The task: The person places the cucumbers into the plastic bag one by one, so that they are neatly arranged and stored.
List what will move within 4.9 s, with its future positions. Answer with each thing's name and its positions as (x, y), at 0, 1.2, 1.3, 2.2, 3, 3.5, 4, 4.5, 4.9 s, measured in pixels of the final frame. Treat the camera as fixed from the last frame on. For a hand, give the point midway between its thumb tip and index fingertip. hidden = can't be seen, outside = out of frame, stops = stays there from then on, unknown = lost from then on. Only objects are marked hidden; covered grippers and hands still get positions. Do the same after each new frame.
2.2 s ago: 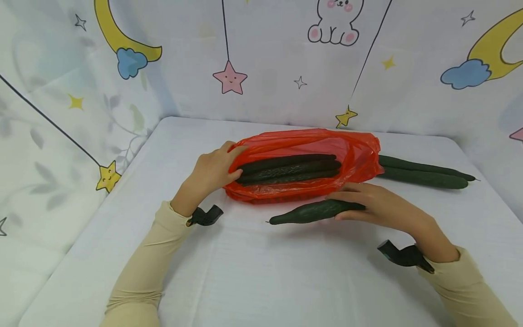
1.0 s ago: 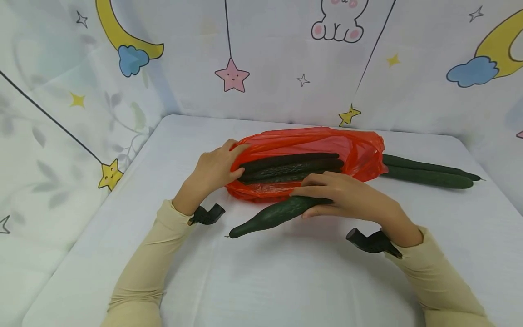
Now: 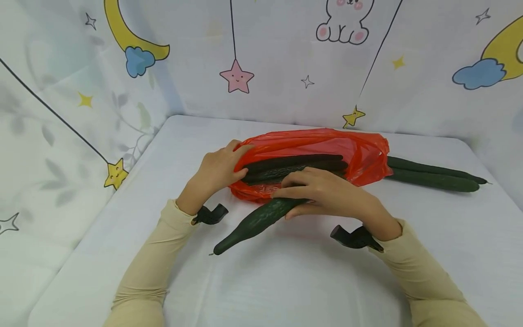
dark green cucumber: (276, 209) (288, 182) (289, 180) (293, 163) (295, 163) (294, 161) (295, 160) (295, 161) (298, 157)
right hand: (282, 210) (290, 186) (291, 184) (297, 164) (297, 163) (295, 161) (296, 161) (297, 163) (300, 166)

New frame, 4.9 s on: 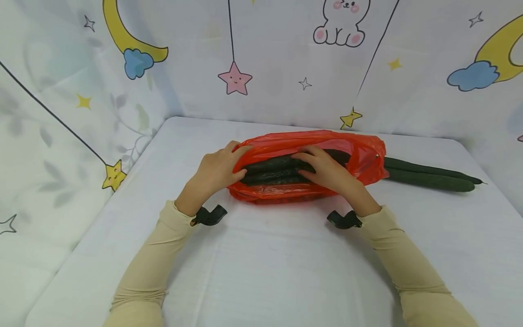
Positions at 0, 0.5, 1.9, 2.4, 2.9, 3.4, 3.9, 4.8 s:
right hand: (298, 167) (300, 171) (341, 159) (360, 158) (388, 141) (391, 150) (396, 160) (398, 174)

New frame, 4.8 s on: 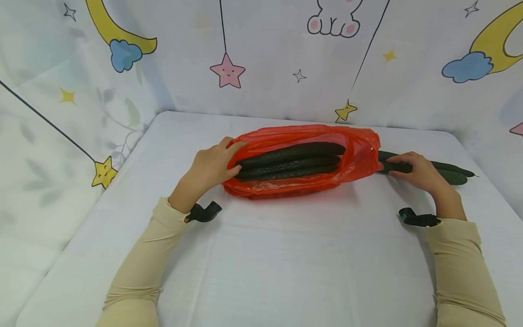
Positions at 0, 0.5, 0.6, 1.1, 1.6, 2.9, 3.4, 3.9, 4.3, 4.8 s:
dark green cucumber: (418, 172) (418, 172) (417, 172) (415, 172) (411, 174) (395, 183) (391, 184) (383, 185) (378, 188) (372, 193)
right hand: (392, 168) (394, 170) (394, 171) (396, 173) (394, 177) (383, 185) (378, 186) (374, 189) (371, 193) (368, 198)

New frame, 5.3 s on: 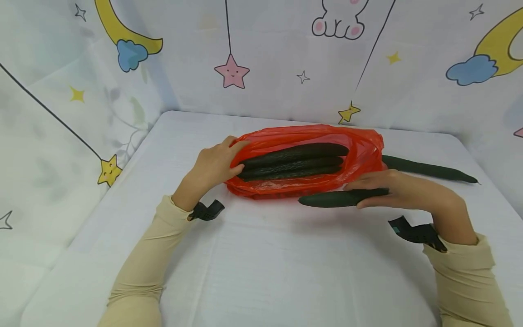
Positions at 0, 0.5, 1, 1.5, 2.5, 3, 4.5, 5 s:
dark green cucumber: (361, 196) (345, 197) (330, 198) (317, 194) (312, 167) (311, 166) (302, 159) (293, 162)
right hand: (354, 202) (340, 201) (325, 202) (312, 200) (317, 178) (312, 169) (304, 165) (294, 167)

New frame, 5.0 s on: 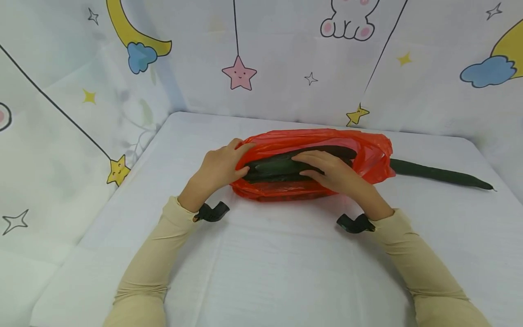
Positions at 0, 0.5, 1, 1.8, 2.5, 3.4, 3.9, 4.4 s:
right hand: (300, 169) (293, 170) (292, 172) (295, 174) (307, 175) (326, 174) (351, 162) (378, 150)

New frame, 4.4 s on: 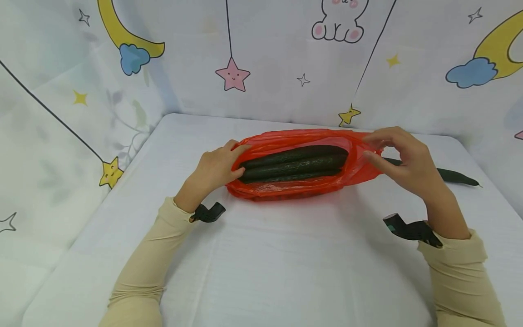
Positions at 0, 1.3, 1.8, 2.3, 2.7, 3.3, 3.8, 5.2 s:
long dark green cucumber: (425, 172) (425, 172) (425, 172) (425, 170) (425, 168) (422, 168) (417, 173) (389, 189)
right hand: (368, 149) (397, 151) (398, 157) (395, 164) (394, 164) (396, 167) (393, 174) (367, 195)

